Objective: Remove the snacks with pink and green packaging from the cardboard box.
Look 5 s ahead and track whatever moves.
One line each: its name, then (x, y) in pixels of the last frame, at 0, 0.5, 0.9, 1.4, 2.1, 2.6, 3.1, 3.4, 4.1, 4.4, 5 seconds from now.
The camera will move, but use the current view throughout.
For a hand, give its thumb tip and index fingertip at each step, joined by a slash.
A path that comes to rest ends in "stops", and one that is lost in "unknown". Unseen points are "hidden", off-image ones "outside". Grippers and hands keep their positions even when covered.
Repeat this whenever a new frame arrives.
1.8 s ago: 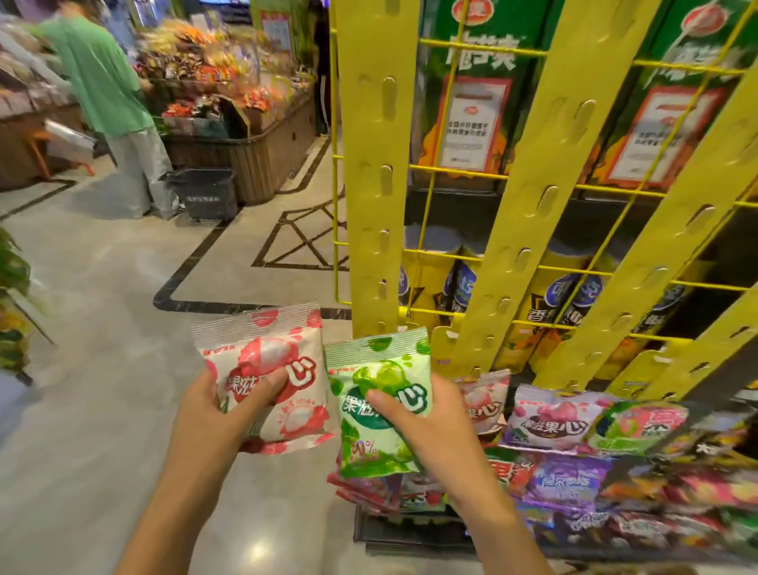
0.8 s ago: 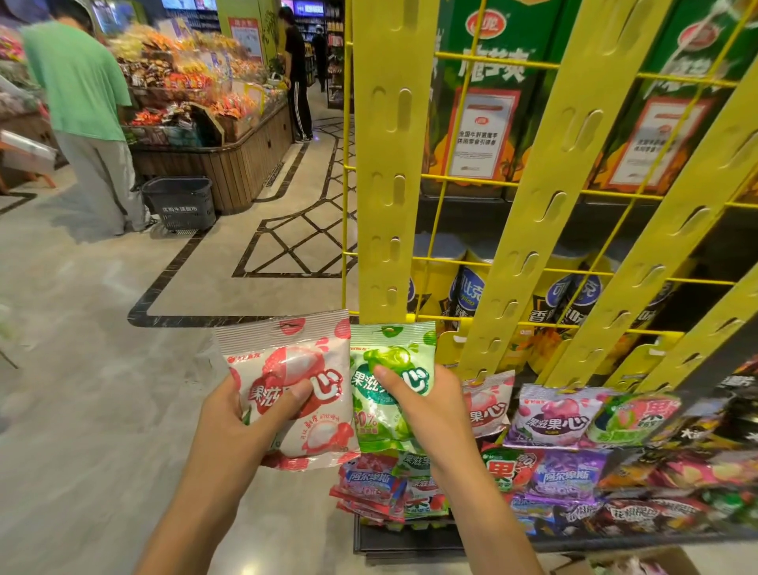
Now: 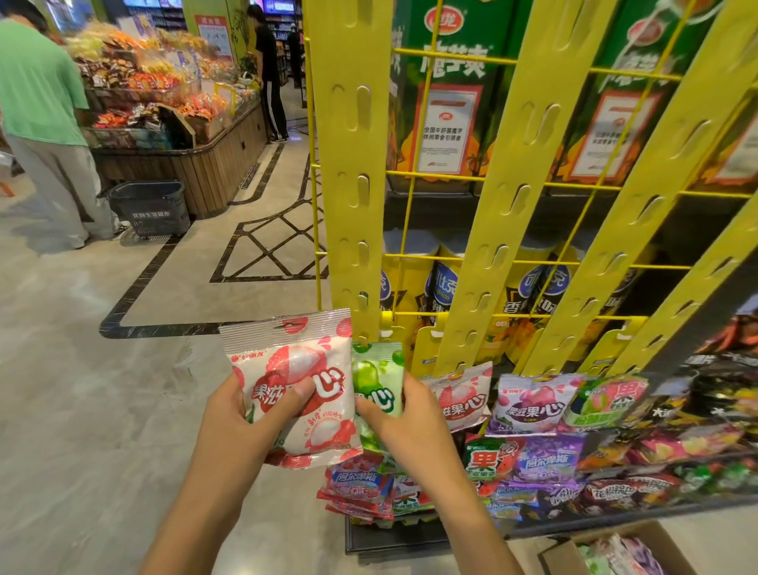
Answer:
pink lychee candy bag: (296, 389) (404, 377) (458, 395) (474, 397) (465, 410) (454, 402) (476, 394) (475, 390) (475, 390) (475, 390) hidden
green apple candy bag: (378, 389) (317, 376) (317, 376) (317, 376) (317, 376) (317, 376) (317, 376) (317, 376) (317, 376) (317, 376) hidden
left hand: (307, 387)/(297, 360) (430, 378)/(410, 352) (483, 386)/(462, 363) (503, 385)/(475, 362) (490, 395)/(468, 377) (476, 399)/(443, 374) (490, 392)/(444, 335) (499, 375)/(476, 317) (745, 569)/(753, 473) outside outside
right hand: (354, 396)/(362, 379) (507, 342)/(508, 317) (528, 256)/(542, 216) (517, 256)/(514, 240) (515, 249)/(510, 242) (512, 247)/(510, 238) (526, 255)/(530, 230) (541, 346)/(549, 294) outside outside outside

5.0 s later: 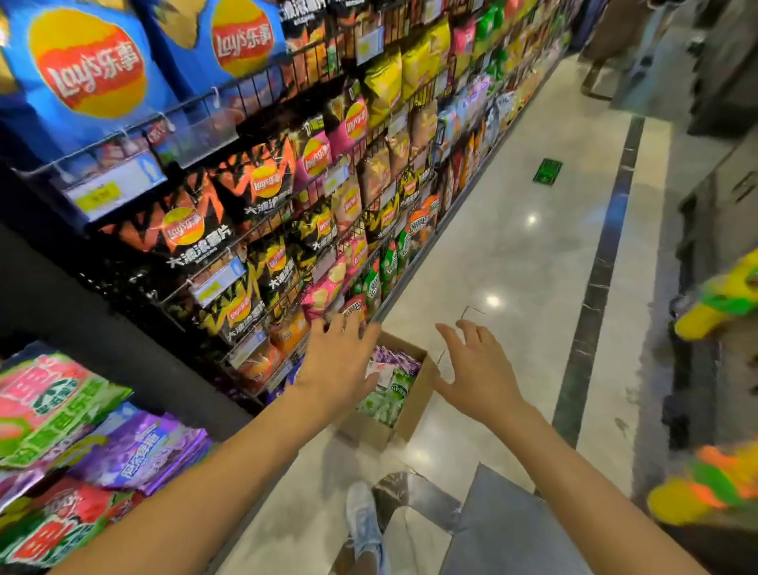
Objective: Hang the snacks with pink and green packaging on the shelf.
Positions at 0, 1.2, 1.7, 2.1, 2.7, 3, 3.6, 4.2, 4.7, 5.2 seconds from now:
pink lychee candy bag: hidden (359, 369) (359, 367) (373, 361) (359, 357) (361, 361) (366, 360) (368, 327) (311, 253) (169, 321)
green apple candy bag: hidden (398, 389) (398, 389) (399, 392) (388, 363) (389, 370) (394, 359) (406, 328) (383, 226) (275, 243)
left hand: (383, 367)/(374, 318) (379, 384)/(380, 365) (369, 377)/(380, 358) (366, 356)/(370, 356) (352, 350)/(350, 347) (357, 353)/(351, 353) (362, 354)/(362, 351) (378, 332)/(364, 317) (327, 258)/(302, 236) (193, 299)/(129, 294)
right hand: (428, 371)/(438, 322) (401, 378)/(396, 360) (403, 379)/(391, 368) (400, 376)/(394, 373) (397, 361)/(401, 361) (394, 374)/(393, 366) (391, 364)/(393, 357) (400, 328)/(401, 325) (374, 231)/(377, 225) (262, 253)/(261, 240)

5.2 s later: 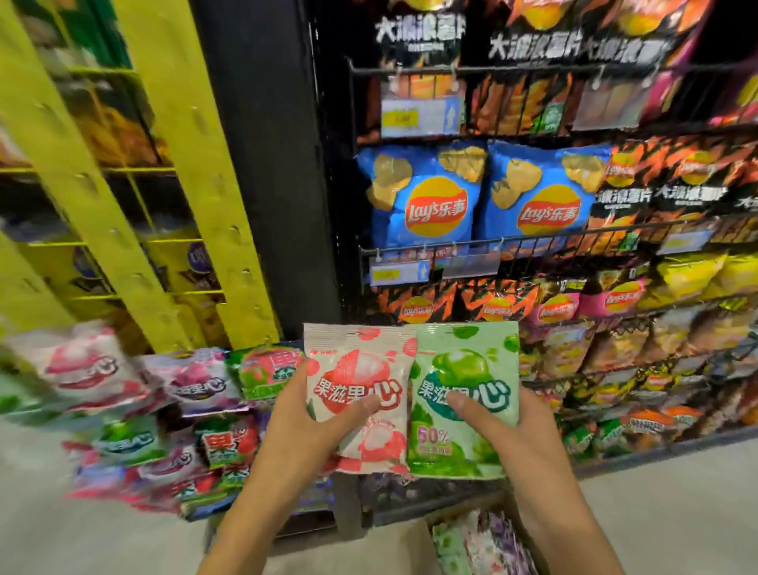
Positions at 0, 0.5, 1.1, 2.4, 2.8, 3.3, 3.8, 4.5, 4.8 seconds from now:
pink lychee candy bag: (359, 397) outside outside outside outside outside outside outside outside
green apple candy bag: (463, 400) (192, 422) (50, 426) outside outside outside outside outside outside
left hand: (382, 402)/(352, 363) outside/(3, 385) outside outside outside outside outside outside outside
right hand: (448, 398)/(454, 383) (123, 442)/(140, 412) outside outside outside outside outside outside outside

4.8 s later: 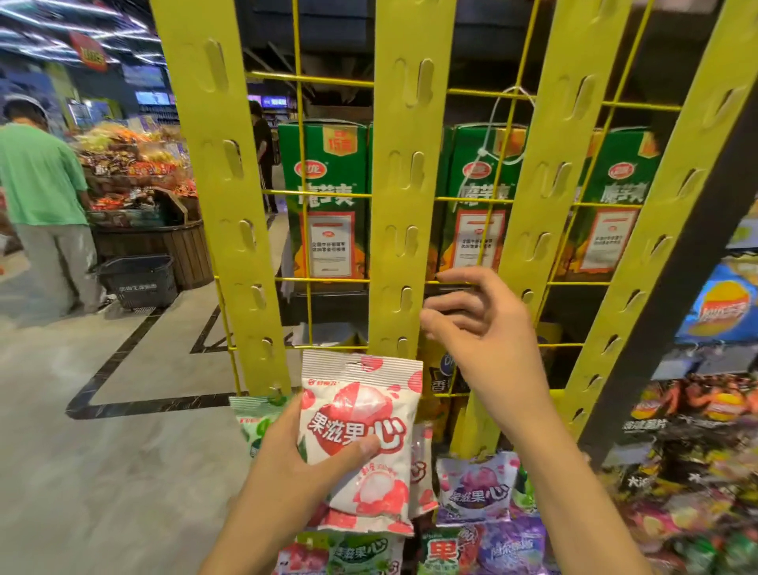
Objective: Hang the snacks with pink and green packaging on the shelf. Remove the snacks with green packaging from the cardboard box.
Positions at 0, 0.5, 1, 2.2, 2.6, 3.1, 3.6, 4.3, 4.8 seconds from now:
pink lychee candy bag: (359, 440) (404, 457) (401, 468) (415, 458) (416, 454) (416, 454) (416, 454) hidden hidden
left hand: (387, 440)/(346, 391) (428, 452)/(391, 411) (421, 466)/(384, 430) (407, 449)/(362, 392) (399, 428)/(378, 361) (436, 527)/(445, 444) outside outside outside
right hand: (423, 310)/(437, 280) (420, 317)/(415, 300) (417, 319)/(413, 305) (428, 314)/(426, 303) (446, 362)/(448, 315) (511, 569)/(540, 455) outside outside outside

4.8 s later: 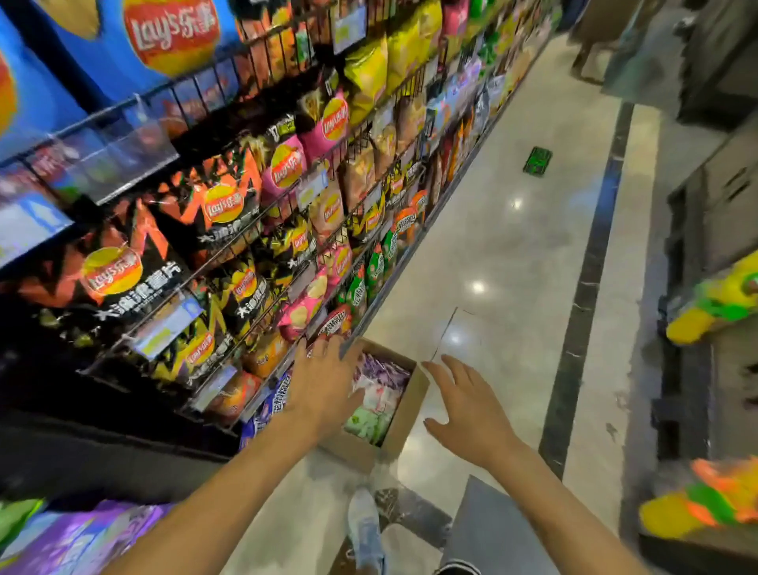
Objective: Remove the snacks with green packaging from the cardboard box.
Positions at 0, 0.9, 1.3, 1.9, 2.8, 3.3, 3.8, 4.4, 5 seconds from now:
green apple candy bag: hidden hidden (370, 431) (368, 414) (364, 393) (369, 396) (375, 404) (352, 393) (347, 390)
green apple candy bag: hidden (380, 425) (379, 429) (387, 389) (385, 390) (389, 387) (380, 381) (378, 406) (371, 394)
left hand: (370, 382)/(361, 333) (370, 421)/(367, 407) (374, 425)/(372, 415) (364, 410)/(359, 412) (366, 395)/(356, 392) (371, 398)/(352, 380) (372, 400)/(368, 396) (348, 389)/(345, 381) (343, 386)/(341, 380)
right hand: (421, 412)/(425, 356) (386, 418)/(375, 408) (380, 421)/(374, 418) (389, 378)/(390, 380) (383, 395)/(380, 375) (385, 387)/(386, 375) (385, 376)/(381, 372) (385, 397)/(381, 389) (372, 393)/(369, 386)

